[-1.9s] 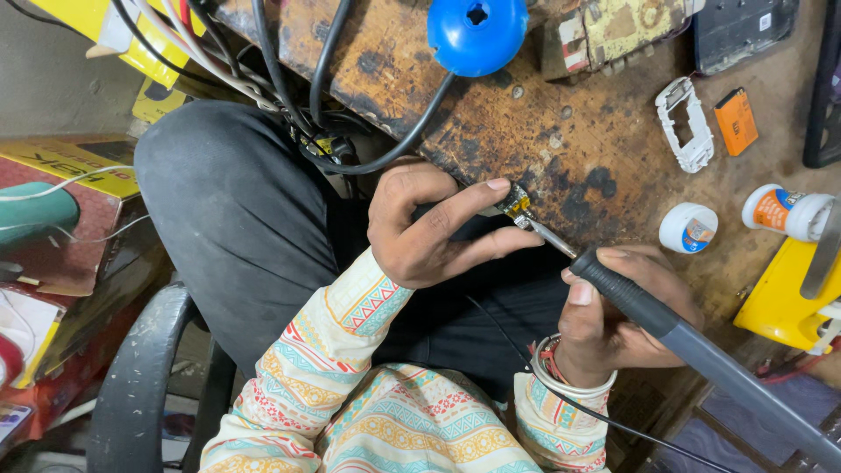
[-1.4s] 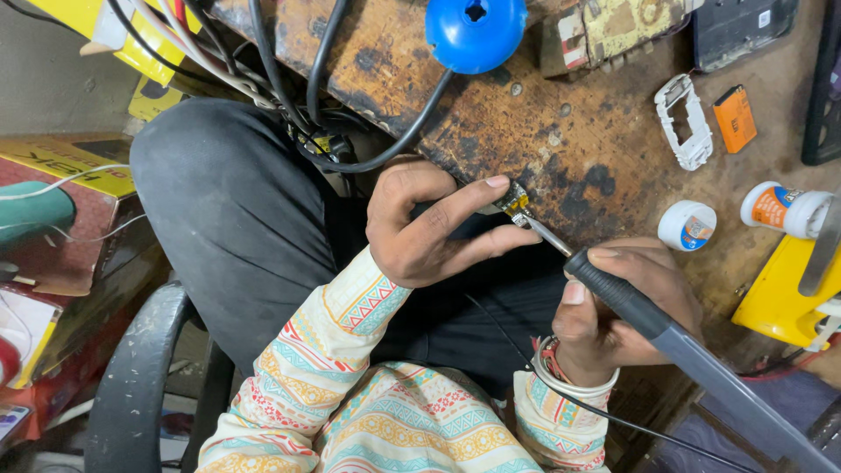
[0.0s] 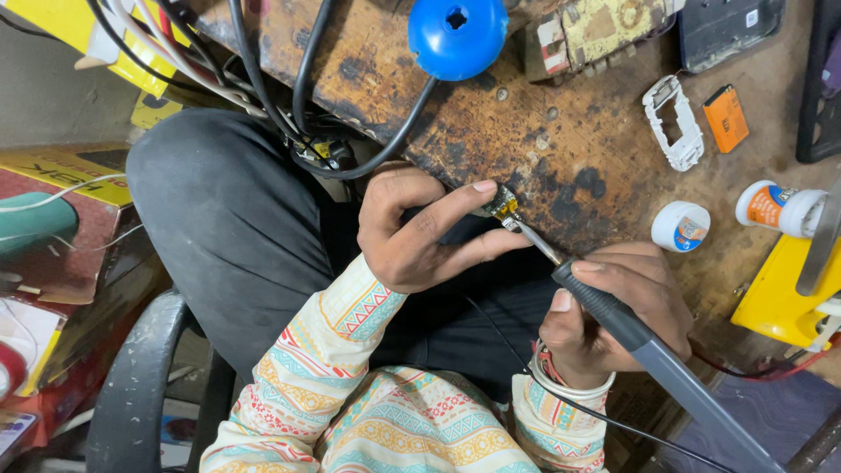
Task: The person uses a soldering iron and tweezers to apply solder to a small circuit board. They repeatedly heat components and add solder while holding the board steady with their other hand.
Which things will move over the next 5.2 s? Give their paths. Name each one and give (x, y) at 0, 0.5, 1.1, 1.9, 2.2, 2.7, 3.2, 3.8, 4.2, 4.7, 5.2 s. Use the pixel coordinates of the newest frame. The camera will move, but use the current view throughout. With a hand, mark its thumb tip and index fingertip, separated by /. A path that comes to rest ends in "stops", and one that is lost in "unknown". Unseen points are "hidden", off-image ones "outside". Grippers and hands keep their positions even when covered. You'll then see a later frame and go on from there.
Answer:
grey soldering iron with black grip: (641, 342) (679, 353) (650, 356) (630, 355) (630, 355) (652, 360) (684, 319) (684, 319) (656, 341) stops
small circuit board with yellow tape: (503, 206) (493, 216) (493, 220) (500, 216) (499, 216) (504, 214) (509, 211) (508, 209) (496, 214) stops
left hand: (517, 238)/(481, 185) (514, 240)/(466, 202) (514, 247)/(465, 213) (517, 249)/(480, 196) (515, 249)/(480, 194) (516, 248)/(486, 192) (513, 249)/(495, 189) (512, 245)/(490, 184) (513, 248)/(470, 197) stops
right hand: (553, 305)/(589, 265) (613, 305)/(644, 279) (563, 294)/(592, 268) (551, 294)/(578, 276) (548, 295)/(579, 277) (567, 295)/(598, 276) (586, 315)/(586, 258) (586, 285)/(597, 254) (565, 288)/(595, 256) (560, 289)/(586, 255) (560, 284)/(584, 256)

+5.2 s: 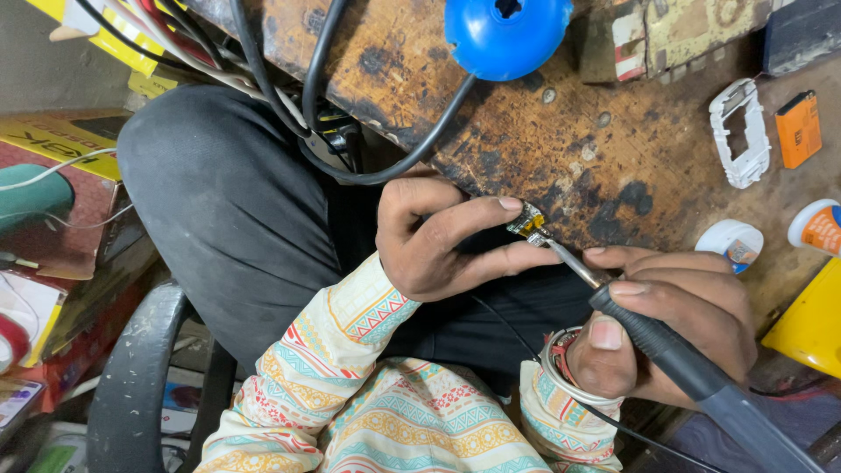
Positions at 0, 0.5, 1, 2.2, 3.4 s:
grey soldering iron with black grip: (710, 389) (711, 390) (708, 389) (695, 388) (692, 395)

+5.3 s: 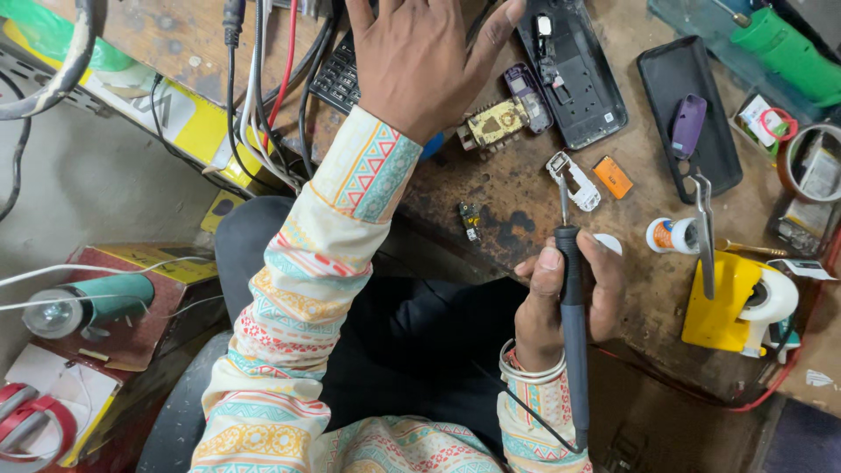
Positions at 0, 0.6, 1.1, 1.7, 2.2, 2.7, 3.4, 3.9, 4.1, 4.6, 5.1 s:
grey soldering iron with black grip: (573, 305) (578, 310) (586, 303) (690, 316) (786, 328) (717, 276) (587, 321) (545, 326) (544, 325) (552, 328) (543, 325)
curved metal tweezers: (704, 234) (704, 234) (704, 234) (704, 234) (704, 234) (716, 211) (540, 277) (519, 273) stops
right hand: (550, 259)/(587, 237) (557, 268)/(592, 239) (570, 263)/(594, 236) (788, 323)/outside (754, 245)/(816, 250) (711, 243)/(745, 245) (541, 282)/(593, 290) (513, 273)/(554, 284) (511, 273)/(551, 285) (515, 278)/(557, 289) (510, 276)/(550, 287)

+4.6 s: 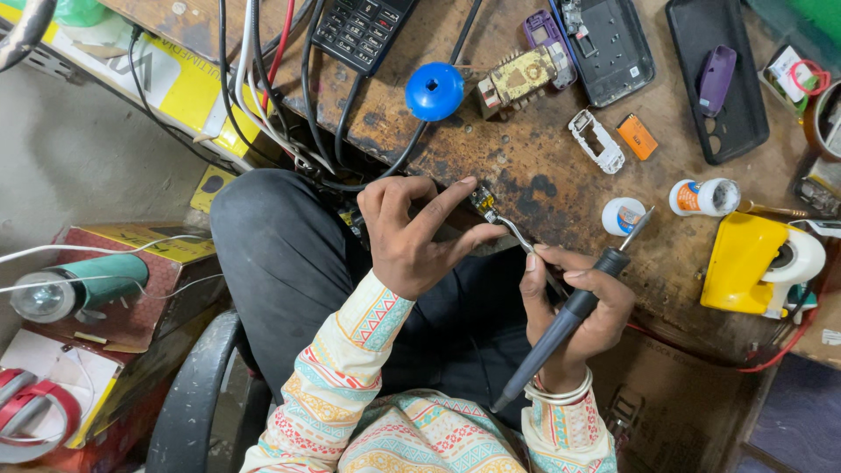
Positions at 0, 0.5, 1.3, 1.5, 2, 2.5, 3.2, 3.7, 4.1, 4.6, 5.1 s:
grey soldering iron with black grip: (573, 314) (563, 311) (601, 318) (724, 313) (756, 262) hidden hidden (644, 299) (633, 298) (617, 293) (611, 294)
small circuit board with yellow tape: (484, 202) (485, 203) (485, 203) (486, 201) (503, 195) (503, 195) (503, 195) (490, 204) (495, 218) stops
curved metal tweezers: (539, 260) (535, 258) (560, 263) (715, 232) (735, 186) (705, 210) stops
left hand: (496, 232)/(467, 182) (496, 231)/(467, 182) (495, 231)/(466, 181) (497, 229)/(470, 175) (513, 225)/(477, 157) (520, 228)/(484, 165) (518, 235)/(488, 177) (507, 236)/(472, 186) (504, 251)/(473, 204) (506, 255)/(475, 208) (507, 258)/(475, 210)
right hand: (531, 262)/(578, 273) (526, 260)/(571, 272) (559, 266)/(608, 283) (707, 240)/(757, 265) (745, 207)/(807, 222) (705, 297)/(729, 277) (657, 307)/(665, 270) (639, 285)/(615, 258) (575, 269)/(590, 243) (554, 267)/(569, 247) (548, 270)/(565, 249)

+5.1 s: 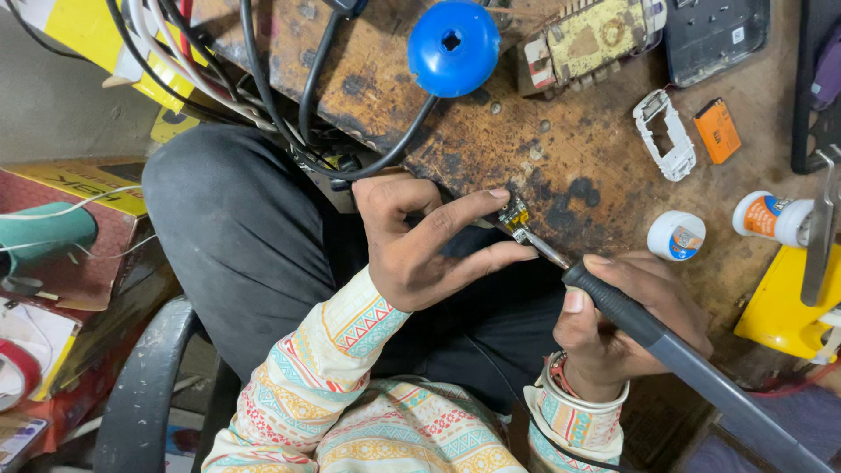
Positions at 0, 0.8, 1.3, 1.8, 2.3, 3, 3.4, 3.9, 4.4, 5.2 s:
grey soldering iron with black grip: (656, 338) (646, 344) (656, 352) (649, 349) (655, 355) (666, 356) (661, 359) (653, 350) (653, 353) (688, 349)
left hand: (524, 258)/(491, 197) (524, 258)/(493, 199) (523, 261)/(493, 201) (523, 261)/(494, 200) (523, 261)/(493, 200) (522, 260)/(491, 208) (527, 260)/(482, 218) (525, 263)/(480, 218) (524, 263)/(486, 213) (537, 254)/(486, 188)
right hand: (577, 290)/(603, 259) (560, 306)/(590, 268) (564, 314)/(595, 271) (564, 312)/(593, 271) (567, 317)/(596, 273) (585, 307)/(610, 273) (583, 304)/(607, 278) (578, 299)/(601, 269) (579, 302)/(602, 270) (634, 289)/(665, 250)

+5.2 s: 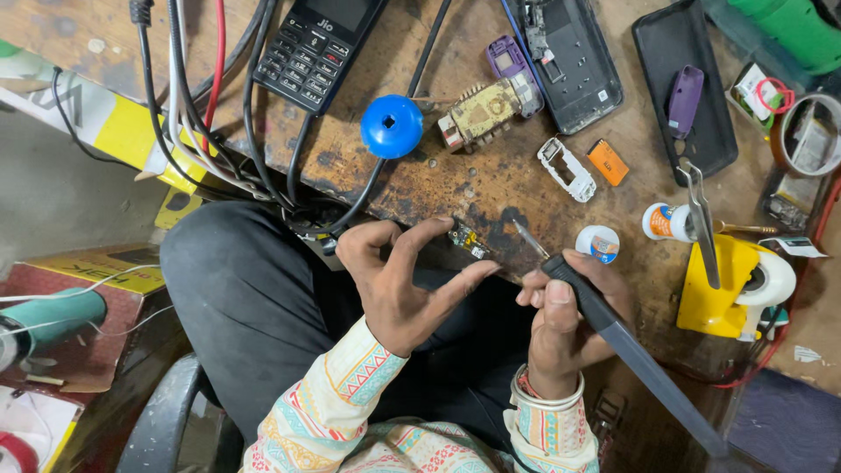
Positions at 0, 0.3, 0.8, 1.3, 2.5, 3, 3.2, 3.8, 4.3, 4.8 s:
grey soldering iron with black grip: (607, 326) (604, 324) (589, 332) (588, 328) (589, 332) stops
left hand: (486, 272)/(437, 225) (483, 272)/(435, 218) (445, 256)/(432, 206) (444, 255)/(441, 207) (447, 255)/(440, 208) (444, 257)/(435, 202) (436, 251)/(434, 200) stops
right hand: (559, 286)/(576, 255) (556, 282)/(575, 261) (538, 283)/(562, 263) (542, 280)/(561, 259) (544, 287)/(563, 258) (545, 288)/(563, 260) stops

